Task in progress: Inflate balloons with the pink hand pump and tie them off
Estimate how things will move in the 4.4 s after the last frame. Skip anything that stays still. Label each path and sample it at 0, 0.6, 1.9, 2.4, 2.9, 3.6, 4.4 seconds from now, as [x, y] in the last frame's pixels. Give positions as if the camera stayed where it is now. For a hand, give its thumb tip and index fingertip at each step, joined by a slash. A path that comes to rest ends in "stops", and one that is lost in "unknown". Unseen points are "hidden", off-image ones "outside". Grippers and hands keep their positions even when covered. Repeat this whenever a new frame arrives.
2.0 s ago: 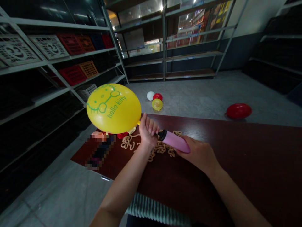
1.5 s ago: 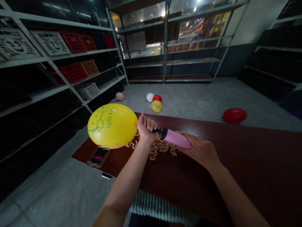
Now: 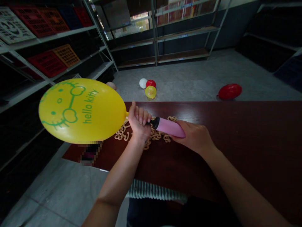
yellow Hello Kitty balloon: [82, 111] [84, 116] [83, 108] [87, 115] [74, 116] [80, 126] [59, 124]
pink hand pump: [166, 126] [167, 123] [166, 126] [163, 124] [179, 121] [167, 125] [170, 122]
left hand: [135, 102]/[136, 118] [122, 99]/[124, 115] [135, 103]/[136, 118] [125, 101]/[128, 116] [112, 101]/[115, 116] [129, 101]/[132, 118] [121, 100]/[124, 116]
right hand: [171, 133]/[174, 120] [174, 130]/[177, 119] [172, 134]/[175, 120] [170, 131]/[173, 119] [190, 125]/[192, 114] [174, 131]/[177, 120] [176, 128]/[181, 116]

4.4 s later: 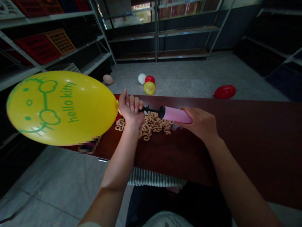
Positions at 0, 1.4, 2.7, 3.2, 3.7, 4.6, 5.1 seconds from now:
yellow Hello Kitty balloon: [62, 108] [86, 100] [81, 108] [100, 101] [77, 102] [90, 99] [90, 104]
pink hand pump: [172, 114] [167, 117] [172, 117] [171, 117] [171, 116] [167, 117] [165, 116]
left hand: [125, 90]/[128, 106] [137, 92]/[137, 105] [120, 90]/[129, 107] [134, 92]/[147, 91] [123, 91]/[137, 86] [128, 92]/[137, 110] [126, 92]/[134, 108]
right hand: [177, 121]/[181, 110] [171, 125]/[175, 112] [177, 124]/[182, 113] [174, 124]/[178, 112] [175, 123]/[181, 112] [170, 126]/[174, 112] [169, 125]/[174, 112]

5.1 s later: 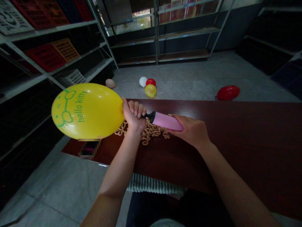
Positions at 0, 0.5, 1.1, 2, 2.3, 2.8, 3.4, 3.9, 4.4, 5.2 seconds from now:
yellow Hello Kitty balloon: [88, 111] [74, 114] [84, 93] [137, 2] [66, 15] outside [104, 80] [72, 59] outside [50, 46]
pink hand pump: [163, 120] [174, 118] [166, 119] [179, 110] [175, 112] [179, 111] [172, 115] [167, 116] [172, 111] [175, 107]
left hand: [124, 97]/[131, 113] [113, 98]/[119, 111] [132, 85]/[138, 97] [163, 62]/[161, 68] [131, 45]/[130, 49] [156, 64]/[157, 68] [150, 86]/[151, 92] [126, 81]/[123, 86] [122, 52]/[124, 63] unknown
right hand: [168, 129]/[173, 116] [184, 123]/[188, 111] [170, 127]/[173, 118] [178, 120]/[181, 114] [176, 122]/[179, 114] [177, 121]/[182, 115] [175, 124]/[178, 115] [173, 125]/[175, 117] [174, 119]/[176, 113] [178, 116]/[183, 109]

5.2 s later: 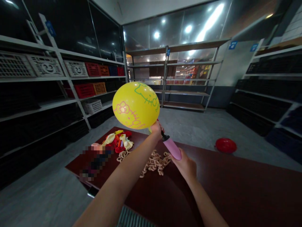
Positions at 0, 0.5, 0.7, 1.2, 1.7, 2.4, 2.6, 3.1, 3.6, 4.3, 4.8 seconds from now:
yellow Hello Kitty balloon: [111, 100] [111, 107] [102, 104] [135, 110] [131, 121] [109, 118] [103, 114] [132, 106] [137, 109] [109, 117] [103, 116]
pink hand pump: [171, 146] [170, 151] [167, 151] [173, 151] [169, 152] [165, 154] [165, 154] [173, 151] [171, 151] [164, 154] [166, 152]
right hand: [172, 154]/[177, 149] [174, 158]/[178, 151] [173, 159]/[176, 152] [175, 159]/[179, 153] [173, 160]/[176, 154] stops

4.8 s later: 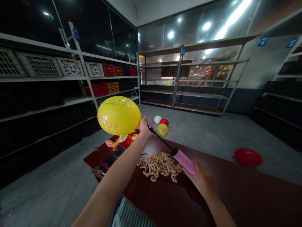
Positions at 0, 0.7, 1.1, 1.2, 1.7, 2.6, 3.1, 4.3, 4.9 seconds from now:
yellow Hello Kitty balloon: [119, 115] [156, 110] [141, 119] [136, 121] [115, 112] [165, 104] [129, 122] [134, 108] [143, 113]
pink hand pump: [181, 158] [187, 159] [182, 158] [182, 159] [180, 160] [189, 158] [181, 159] [186, 158] [183, 158]
left hand: [146, 116]/[145, 123] [170, 131]/[172, 137] [165, 129]/[168, 131] [161, 128]/[162, 128] [145, 119]/[145, 124] [176, 127]/[176, 133] [159, 127]/[157, 132] [161, 118]/[162, 126] [165, 128]/[166, 135]

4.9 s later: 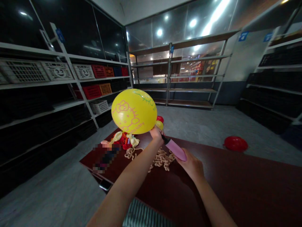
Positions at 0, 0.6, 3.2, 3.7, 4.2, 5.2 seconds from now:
yellow Hello Kitty balloon: [134, 112] [103, 118] [180, 120] [187, 115] [189, 119] [184, 122]
pink hand pump: [174, 148] [169, 150] [176, 168] stops
left hand: [157, 124]/[157, 129] [133, 118]/[135, 125] [176, 145]/[174, 148] [172, 141]/[174, 140] [163, 152]/[162, 151] [168, 141]/[173, 137]
right hand: [178, 155]/[181, 150] [174, 159]/[178, 151] [179, 144]/[176, 144] [178, 141]/[177, 142] [176, 141]/[176, 141] [174, 141]/[174, 141]

